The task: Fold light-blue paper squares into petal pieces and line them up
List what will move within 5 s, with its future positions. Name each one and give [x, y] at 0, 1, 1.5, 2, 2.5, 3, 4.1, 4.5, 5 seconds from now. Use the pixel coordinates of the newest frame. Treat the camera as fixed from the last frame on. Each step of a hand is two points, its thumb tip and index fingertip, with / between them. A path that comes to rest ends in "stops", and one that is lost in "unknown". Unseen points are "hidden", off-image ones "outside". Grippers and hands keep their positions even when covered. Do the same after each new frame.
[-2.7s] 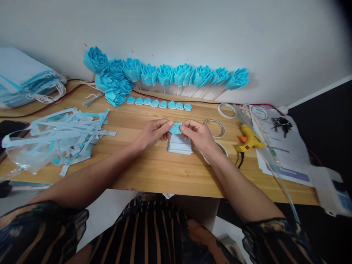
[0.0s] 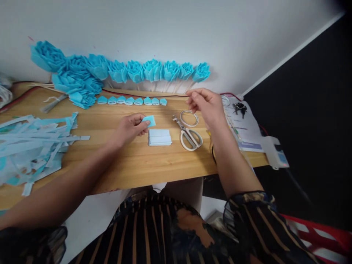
light-blue folded paper petal: [149, 122] [149, 121] [150, 122] [152, 124] [153, 127] [156, 142] [155, 144] [153, 141] [155, 134]
left hand: [152, 123]/[146, 127] [152, 123]/[146, 126] [154, 124]/[147, 128] [156, 127]/[148, 130] [155, 129]/[150, 133] [158, 146]/[153, 146] [157, 147]/[153, 147] [156, 143]/[150, 145] [158, 136]/[151, 139]
right hand: [190, 92]/[185, 96] [180, 121]/[177, 122] [182, 118]/[179, 120] [179, 118]/[177, 120] [160, 121]/[157, 123] [157, 132]/[152, 133] [155, 137]/[151, 141] [158, 134]/[151, 139] [161, 126]/[152, 120]

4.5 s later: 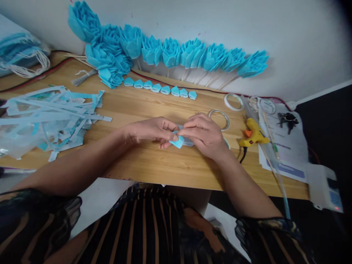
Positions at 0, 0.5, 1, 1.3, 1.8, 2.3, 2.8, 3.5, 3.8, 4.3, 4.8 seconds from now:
light-blue folded paper petal: [178, 140] [179, 131] [177, 127] [177, 122] [177, 121] [177, 121] [177, 121] [179, 122] [180, 126] stops
left hand: [181, 143]/[173, 143] [183, 134]/[174, 135] [180, 130]/[172, 132] [179, 125]/[171, 127] [177, 123]/[171, 125] [177, 123]/[172, 125] [179, 125]/[172, 126] [179, 124]/[172, 128] [181, 127]/[173, 131] [182, 128]/[174, 131] [185, 128]/[175, 131]
right hand: [185, 133]/[175, 137] [189, 124]/[180, 114] [210, 113]/[203, 102] [217, 112]/[211, 110] [208, 117]/[205, 117] [204, 116]/[201, 115] [204, 114]/[202, 116] [203, 116]/[198, 116] [194, 127]/[187, 127] [191, 127]/[183, 129] [188, 130]/[182, 131]

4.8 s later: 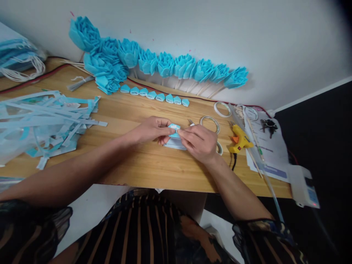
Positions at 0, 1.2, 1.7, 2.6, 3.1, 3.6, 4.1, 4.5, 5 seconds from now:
light-blue folded paper petal: [174, 131] [177, 133] [177, 124] [179, 127] [180, 133] [178, 122] [176, 125] [178, 123] [177, 120]
left hand: [179, 133]/[170, 135] [178, 133]/[171, 138] [178, 131]/[171, 131] [179, 132]/[172, 134] [177, 137]/[170, 138] [178, 127]/[171, 129] [179, 130]/[170, 129] [178, 127]/[171, 130] [176, 126]/[169, 127]
right hand: [182, 134]/[176, 136] [179, 134]/[175, 121] [180, 132]/[176, 119] [181, 129]/[177, 118] [179, 130]/[177, 117] [183, 126]/[180, 114] [181, 128]/[177, 116] [178, 131]/[176, 117] [184, 125]/[182, 114]

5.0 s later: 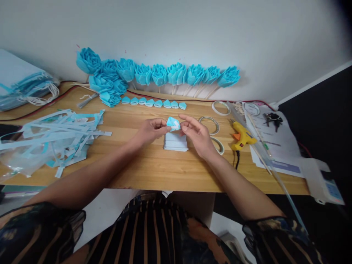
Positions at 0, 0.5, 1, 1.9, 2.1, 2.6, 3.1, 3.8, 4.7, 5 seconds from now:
light-blue folded paper petal: [173, 124] [179, 122] [194, 107] [190, 107] stops
left hand: [173, 129]/[167, 131] [173, 131]/[170, 133] [172, 131]/[171, 134] [171, 130]/[171, 135] [170, 130]/[171, 138] [167, 128]/[164, 135] [172, 135]/[171, 137] [174, 145]/[174, 145] [173, 139]/[170, 141] [173, 139]/[171, 141]
right hand: [181, 128]/[178, 117] [184, 126]/[185, 128] [197, 109]/[198, 111] [197, 111]/[195, 112] [189, 141]/[196, 150] [186, 155]/[193, 167] [186, 155]/[191, 165] [185, 155]/[188, 164] [223, 144]/[219, 141] [225, 148]/[222, 137]

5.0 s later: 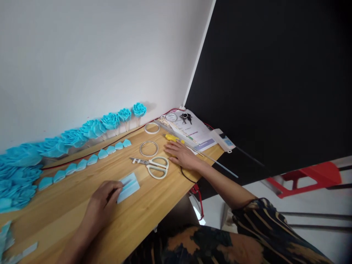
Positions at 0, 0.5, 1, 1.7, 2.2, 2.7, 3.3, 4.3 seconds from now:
pale blue paper square: [128, 186] [129, 186] [124, 181] [103, 175] [105, 179] [106, 177] [109, 176] [113, 174]
left hand: [121, 189]/[122, 190] [122, 189]/[123, 192] [115, 185]/[115, 189] [94, 180]/[109, 176] [95, 177]/[105, 174] [98, 179]/[108, 175] [99, 179]/[111, 175] [110, 181]/[109, 169]
right hand: [169, 159]/[164, 151] [179, 140]/[178, 135] [131, 178]/[122, 167] [112, 177]/[111, 180] [115, 180]/[112, 183] [117, 176]/[116, 177] [118, 175]/[119, 173] [116, 179]/[113, 162]

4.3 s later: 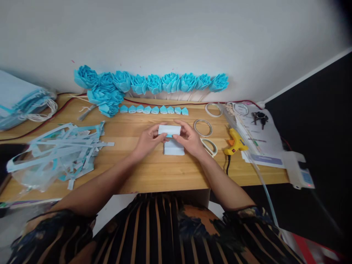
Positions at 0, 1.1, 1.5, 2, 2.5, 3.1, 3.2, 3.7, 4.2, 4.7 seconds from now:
pale blue paper square: [169, 131] [171, 132] [169, 132] [169, 133] [170, 133] [169, 133] [169, 132] [155, 122] [161, 123] [159, 125]
pale blue paper square: hidden hidden hidden hidden hidden hidden [175, 134] [172, 147] stops
left hand: [168, 134]/[167, 124] [168, 136]/[168, 122] [169, 136]/[167, 138] [167, 133]/[163, 139] [166, 134]/[162, 139] [167, 134]/[164, 138] [166, 132]/[163, 137] [155, 119]/[153, 126] [159, 122]/[158, 128] [156, 120]/[156, 126]
right hand: [173, 136]/[173, 121] [172, 136]/[170, 124] [171, 136]/[169, 128] [176, 131]/[177, 137] [175, 132]/[175, 135] [179, 130]/[177, 133] [182, 127]/[181, 131] [177, 135]/[175, 139] [170, 127]/[167, 121] [178, 138]/[173, 131]

